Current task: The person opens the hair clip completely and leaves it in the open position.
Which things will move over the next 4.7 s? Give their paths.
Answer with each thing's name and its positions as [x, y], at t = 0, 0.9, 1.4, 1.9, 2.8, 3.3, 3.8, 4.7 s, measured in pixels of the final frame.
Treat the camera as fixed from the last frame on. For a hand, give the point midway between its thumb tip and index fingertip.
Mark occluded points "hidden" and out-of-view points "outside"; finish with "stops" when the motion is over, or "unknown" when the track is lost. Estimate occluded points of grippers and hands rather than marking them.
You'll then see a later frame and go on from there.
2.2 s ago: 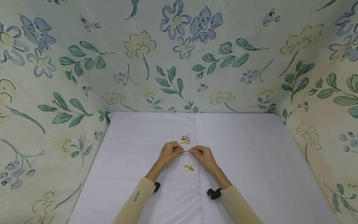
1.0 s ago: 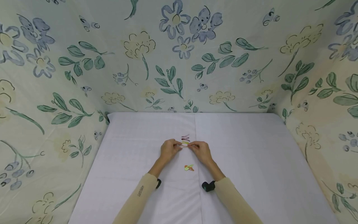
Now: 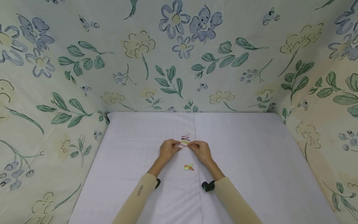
orange hair clip: [191, 168] [191, 168] [191, 168] [191, 168] [190, 166] [190, 164] [188, 162] [186, 161]
left hand: [184, 146] [185, 159] [189, 166] [189, 167] [189, 162] [189, 161] stops
right hand: [191, 146] [197, 153] [195, 164] [194, 167] [194, 165] [195, 162] [193, 161] [190, 163]

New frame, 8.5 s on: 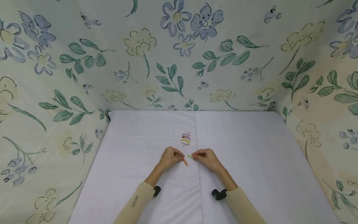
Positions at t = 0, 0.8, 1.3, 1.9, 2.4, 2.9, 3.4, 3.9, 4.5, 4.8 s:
light green hair clip: [190, 156] [188, 155] [188, 155] [188, 154] [188, 153] [188, 150] [186, 149] stops
left hand: [187, 159] [188, 156] [188, 156] [187, 154] [187, 153] [187, 151] [186, 150] stops
right hand: [195, 157] [194, 156] [193, 155] [193, 153] [193, 152] [193, 150] stops

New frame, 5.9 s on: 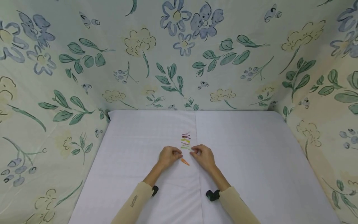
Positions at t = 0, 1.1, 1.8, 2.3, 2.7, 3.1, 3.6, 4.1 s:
orange hair clip: [185, 162] [186, 159] [187, 156] [186, 155] [187, 154] stops
right hand: [194, 152] [192, 162] [193, 158] [191, 157] [192, 155] stops

